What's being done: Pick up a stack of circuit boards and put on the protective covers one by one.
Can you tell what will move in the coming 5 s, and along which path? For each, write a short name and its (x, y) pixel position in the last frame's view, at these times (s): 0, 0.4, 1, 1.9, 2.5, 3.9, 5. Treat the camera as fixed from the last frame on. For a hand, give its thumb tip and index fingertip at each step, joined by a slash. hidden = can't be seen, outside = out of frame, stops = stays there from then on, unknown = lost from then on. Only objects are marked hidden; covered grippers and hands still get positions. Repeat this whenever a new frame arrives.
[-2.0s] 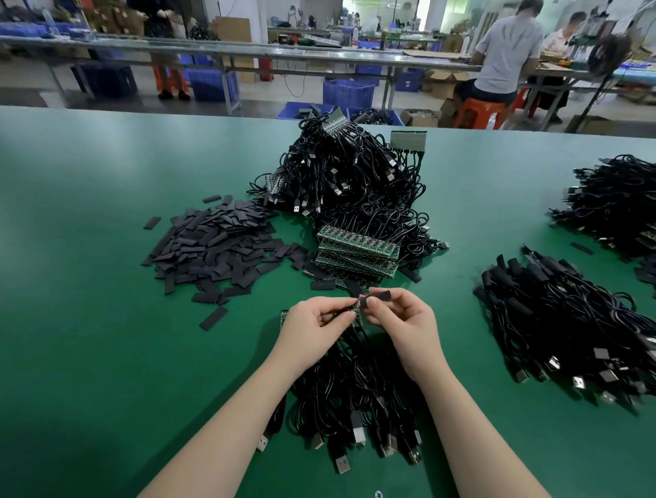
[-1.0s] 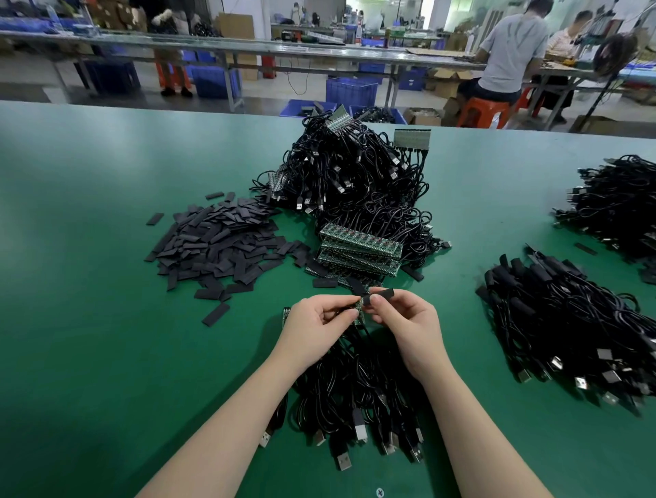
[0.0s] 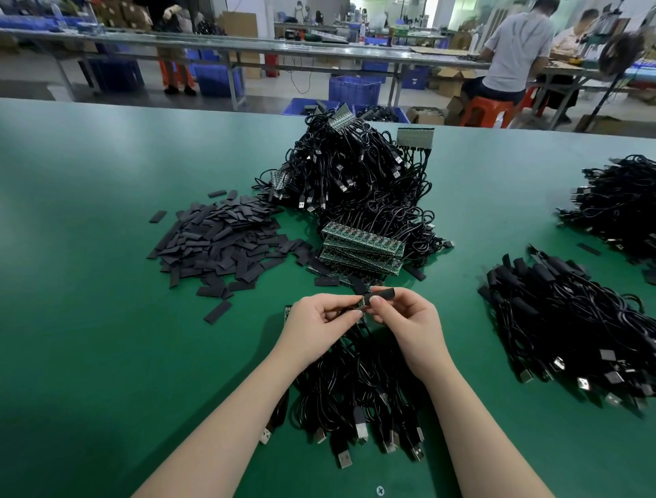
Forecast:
black protective sleeve: (382, 295) (377, 297) (376, 296) (377, 295) (371, 297) (363, 298) (371, 297)
left hand: (360, 312)/(366, 295) (362, 314)/(362, 286) (359, 312)/(358, 298) (363, 316)/(356, 307) (357, 316)/(356, 309) (361, 316)/(358, 299) (362, 311)/(364, 313)
right hand: (369, 300)/(369, 293) (363, 304)/(363, 298) (364, 302)/(364, 295) (363, 300)/(367, 312) (355, 301)/(358, 315) (368, 299)/(371, 282) (369, 299)/(377, 281)

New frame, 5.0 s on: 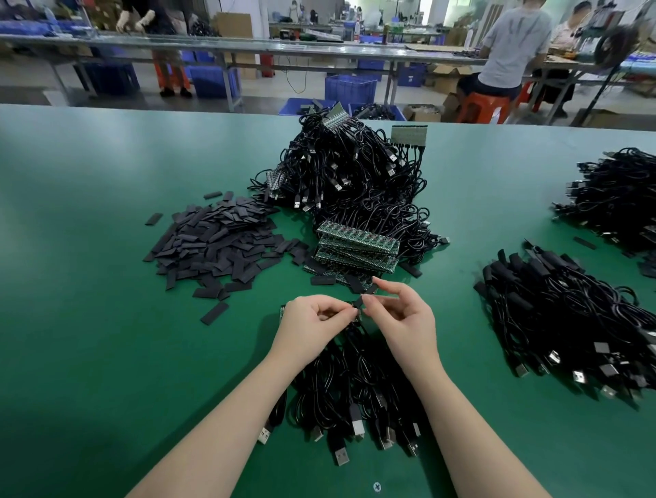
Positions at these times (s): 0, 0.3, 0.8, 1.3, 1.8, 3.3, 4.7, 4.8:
small circuit board with black USB cable: (357, 305) (359, 299) (480, 253) (551, 263) (544, 263) (544, 263) hidden hidden
black protective sleeve: (365, 295) (366, 291) (483, 245) (549, 258) (542, 258) (542, 258) hidden hidden
small circuit board with black USB cable: hidden hidden (357, 313) (357, 313) (367, 318) (358, 316) (359, 276) (358, 295)
left hand: (357, 309)/(359, 311) (355, 308)/(362, 301) (345, 296)/(356, 299) (350, 303)/(355, 299) (354, 311)/(363, 293) (337, 312)/(355, 310) (242, 250)/(254, 242) (241, 256)/(250, 246)
right hand: (364, 297)/(372, 279) (351, 303)/(349, 307) (477, 261)/(459, 261) (565, 276)/(566, 270) (373, 302)/(382, 290) (354, 308)/(360, 312) (365, 268)/(370, 270) (356, 295)/(366, 295)

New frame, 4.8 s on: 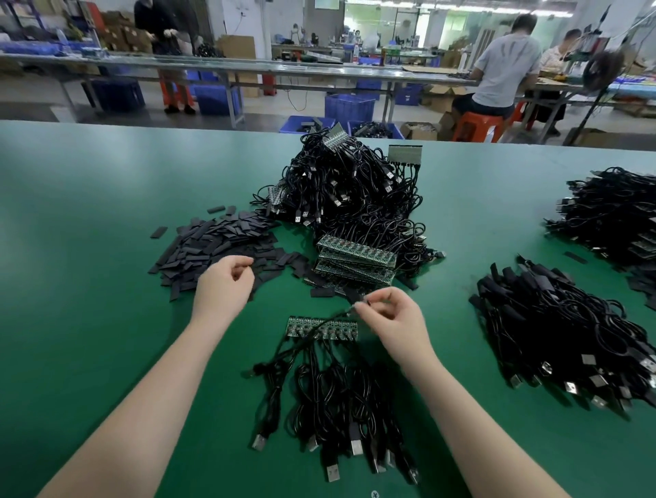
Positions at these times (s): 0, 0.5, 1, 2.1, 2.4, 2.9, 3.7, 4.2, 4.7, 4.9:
small circuit board with black USB cable: (357, 306) (356, 323) (359, 312) stops
black protective sleeve: hidden hidden (261, 258) (361, 310) (357, 310) (364, 304) (367, 303) (373, 308) stops
left hand: (244, 268)/(253, 259) (266, 274)/(260, 272) (252, 256)/(267, 251) (350, 315)/(367, 294) (356, 318)/(367, 294) (352, 315)/(365, 292) (356, 320)/(360, 298) stops
right hand: (356, 306)/(365, 306) (350, 326)/(360, 323) (360, 310)/(371, 313) (355, 319)/(360, 305) (362, 312)/(362, 310) (364, 310)/(367, 310) (370, 309)/(371, 306) (369, 312)/(369, 304) (362, 317)/(364, 302) (362, 317)/(363, 306)

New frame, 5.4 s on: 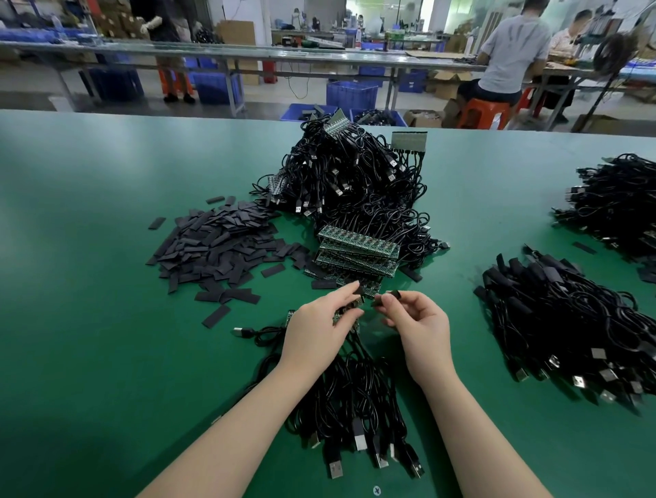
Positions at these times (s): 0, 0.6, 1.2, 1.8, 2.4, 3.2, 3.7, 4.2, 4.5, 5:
left hand: (361, 308)/(361, 279) (362, 311)/(367, 294) (360, 311)/(367, 294) (362, 312)/(368, 290) (367, 311)/(361, 300) (364, 310)/(362, 302) (364, 311)/(364, 304) (359, 310)/(363, 301) (362, 312)/(369, 303) (361, 308)/(365, 299)
right hand: (382, 298)/(385, 298) (378, 300)/(385, 301) (374, 301)/(379, 297) (372, 304)/(376, 300) (369, 306)/(374, 303) (371, 304)/(375, 300) (371, 307)/(376, 302) (359, 310)/(361, 304) (359, 313)/(364, 314) (372, 304)/(372, 290)

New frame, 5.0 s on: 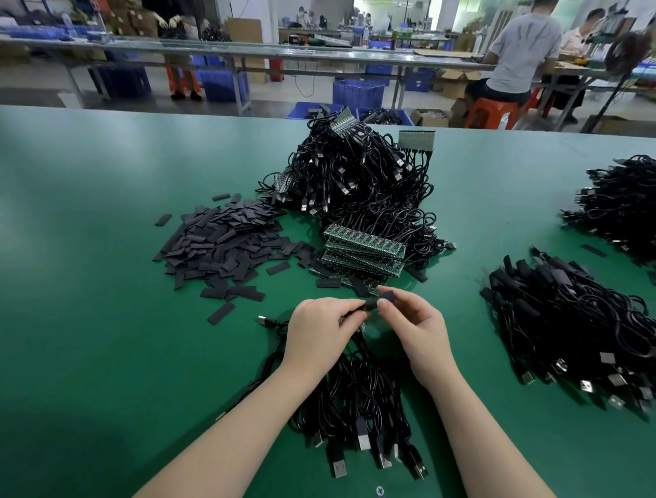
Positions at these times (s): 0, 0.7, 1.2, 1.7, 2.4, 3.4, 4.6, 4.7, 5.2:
small circuit board with black USB cable: (375, 301) (369, 300) (366, 305) (372, 306) (378, 303) (372, 305) (613, 223) (586, 188) hidden
black protective sleeve: (382, 298) (374, 297) (369, 301) (376, 304) (385, 301) (375, 304) (623, 221) (586, 179) hidden
left hand: (366, 308)/(370, 299) (366, 306)/(362, 303) (365, 314)/(356, 312) (368, 312)/(363, 311) (365, 310)/(367, 308) (362, 312)/(362, 306) (357, 300)/(358, 284) (353, 301)/(357, 287) (340, 309)/(348, 299)
right hand: (377, 304)/(377, 289) (378, 303)/(387, 277) (372, 307)/(375, 279) (370, 305)/(373, 285) (369, 303)/(368, 293) (381, 302)/(386, 289) (537, 243)/(528, 247) (577, 227)/(571, 232) (460, 264)/(468, 256)

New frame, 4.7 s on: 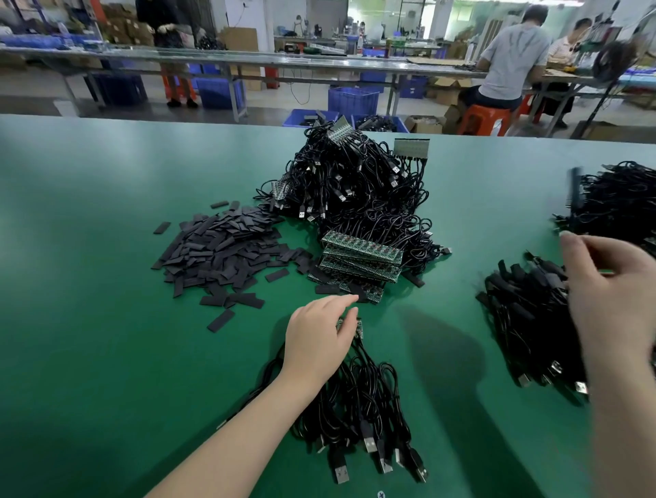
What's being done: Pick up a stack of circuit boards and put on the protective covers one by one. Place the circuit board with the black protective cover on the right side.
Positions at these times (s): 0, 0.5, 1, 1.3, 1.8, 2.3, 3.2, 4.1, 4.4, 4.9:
small circuit board with black USB cable: (360, 329) (360, 329) (361, 320) (359, 318) (354, 322) (379, 301) (464, 233) (363, 321) (363, 307) (354, 297)
left hand: (352, 307)/(356, 293) (339, 315)/(347, 305) (333, 318)/(346, 309) (329, 317)/(345, 307) (341, 311)/(350, 309) (342, 314)/(349, 307) (370, 340)/(365, 337) (356, 321)/(359, 312) (352, 310)/(356, 304) (346, 304)/(346, 309)
right hand: (568, 233)/(563, 238) (456, 270)/(464, 262) (349, 323)/(353, 325) (345, 318)/(355, 313) (352, 324)/(370, 330) (363, 325)/(370, 328) (452, 228)/(460, 236) (371, 305)/(379, 305) (383, 318)/(385, 318) (360, 293)/(356, 292)

